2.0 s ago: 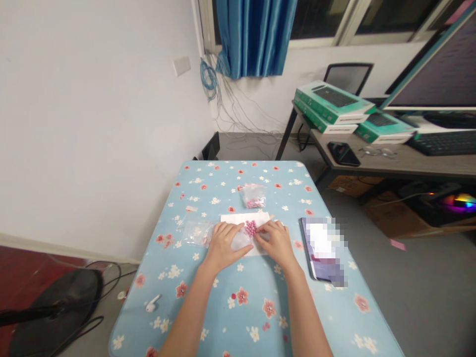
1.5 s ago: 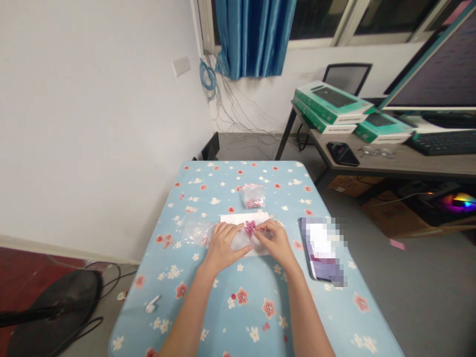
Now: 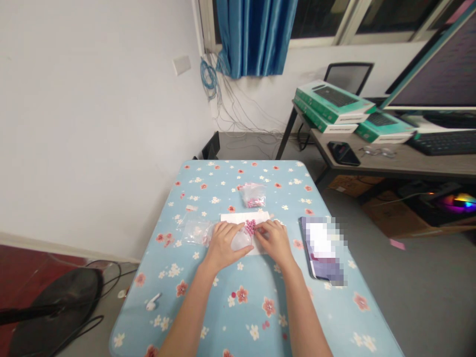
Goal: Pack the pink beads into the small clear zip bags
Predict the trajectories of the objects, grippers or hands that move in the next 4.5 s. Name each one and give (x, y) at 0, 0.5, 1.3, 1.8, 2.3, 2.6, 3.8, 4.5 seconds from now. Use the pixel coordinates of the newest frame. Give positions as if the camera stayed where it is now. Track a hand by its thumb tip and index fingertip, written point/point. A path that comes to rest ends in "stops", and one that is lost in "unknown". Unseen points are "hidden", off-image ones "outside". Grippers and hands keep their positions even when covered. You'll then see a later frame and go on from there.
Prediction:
left hand: (250, 246)/(246, 226) (251, 246)/(246, 227) (251, 246)/(246, 227) (251, 246)/(246, 227) (252, 247)/(246, 227) (251, 246)/(246, 227) (252, 247)/(246, 226) (226, 218)/(235, 212)
right hand: (257, 230)/(254, 231) (255, 229)/(254, 231) (256, 232)/(255, 232) (255, 232)/(255, 234) (249, 234)/(248, 235) (254, 231)/(253, 231) (251, 233)/(251, 235) (248, 228)/(248, 228)

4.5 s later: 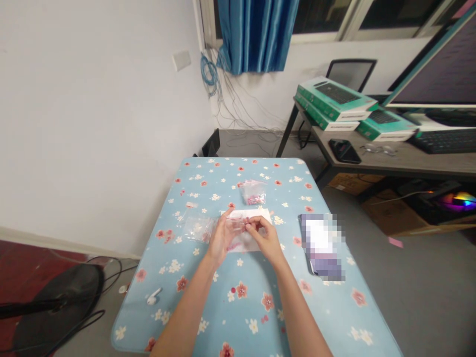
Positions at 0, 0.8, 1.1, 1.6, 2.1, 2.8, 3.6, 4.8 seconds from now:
small clear zip bag: (239, 233) (239, 236) (242, 235) (242, 237) (243, 238) (245, 240) (244, 238) (255, 191)
left hand: (226, 215)/(235, 209) (233, 218)/(234, 226) (235, 220)/(236, 226) (236, 222)/(235, 229) (242, 226)/(244, 225) (246, 230)/(247, 235) (236, 224)/(245, 226) (238, 226)/(238, 226)
right hand: (248, 225)/(248, 224) (249, 225)/(251, 230) (252, 223)/(252, 229) (250, 224)/(250, 231) (246, 227)/(247, 232) (247, 230)/(249, 236) (251, 226)/(252, 234) (265, 184)/(265, 188)

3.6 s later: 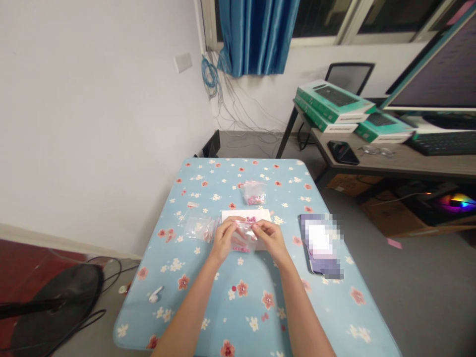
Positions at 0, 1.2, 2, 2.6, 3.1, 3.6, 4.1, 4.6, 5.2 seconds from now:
small clear zip bag: (245, 237) (256, 191) stops
small clear zip bag: hidden hidden hidden hidden (209, 230) (209, 226) (236, 232) (240, 233) (240, 234)
left hand: (237, 223)/(246, 225) (239, 226)/(239, 225) (240, 228)/(240, 227) (223, 236)/(223, 219) (207, 244)/(211, 217) (217, 238)/(215, 214) (246, 241)/(240, 223) (250, 242)/(244, 224) (251, 243)/(243, 224)
right hand: (252, 225)/(253, 233) (265, 184)/(266, 188) (261, 216)/(260, 214) (267, 218)/(266, 217) (266, 219)/(264, 218) (262, 222)/(260, 220) (257, 225)/(256, 225) (251, 227)/(250, 228) (257, 225)/(255, 222)

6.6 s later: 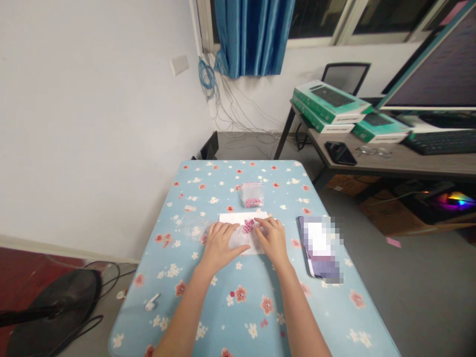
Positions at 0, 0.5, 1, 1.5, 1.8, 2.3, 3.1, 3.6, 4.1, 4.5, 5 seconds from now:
right hand: (255, 226)/(253, 220) (255, 227)/(255, 227) (249, 230)/(248, 231) (251, 229)/(249, 220) (256, 227)/(255, 223) (256, 229)/(255, 227) (249, 233)/(246, 231) (250, 235)/(249, 236) (250, 235)/(249, 235) (247, 234)/(246, 234) (254, 233)/(252, 233)

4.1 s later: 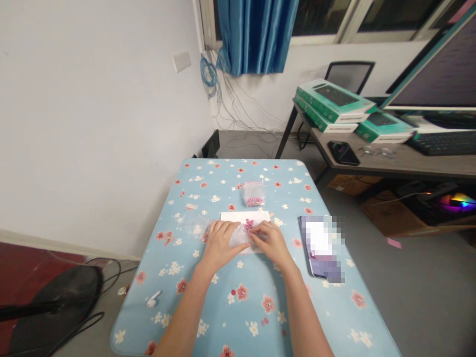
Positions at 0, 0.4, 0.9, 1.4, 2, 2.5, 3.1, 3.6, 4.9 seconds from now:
left hand: (248, 244)/(241, 226) (249, 245)/(243, 226) (249, 245)/(242, 225) (249, 245)/(243, 226) (249, 246)/(243, 226) (249, 246)/(243, 226) (250, 245)/(242, 226) (249, 246)/(242, 226) (236, 224)/(240, 232)

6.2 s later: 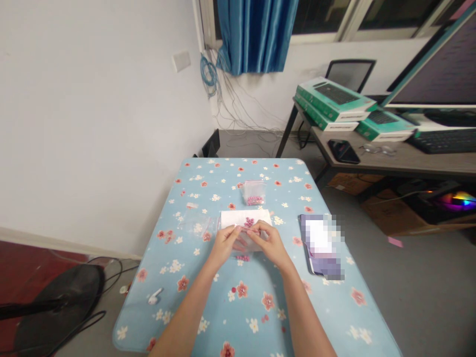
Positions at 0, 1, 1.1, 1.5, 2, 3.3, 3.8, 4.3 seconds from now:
small clear zip bag: (243, 245) (242, 245) (243, 246) (243, 246) (246, 245) (255, 194) stops
left hand: (243, 227)/(247, 234) (244, 230)/(242, 230) (247, 232)/(245, 230) (246, 232)/(246, 233) (242, 227)/(248, 231) (243, 229)/(243, 225) (243, 231)/(245, 227) (209, 240)/(216, 217)
right hand: (248, 231)/(250, 237) (249, 232)/(251, 238) (249, 233)/(251, 239) (249, 232)/(250, 238) (254, 231)/(259, 241) (261, 190)/(269, 180) (259, 219)/(257, 217) (262, 219)/(260, 217)

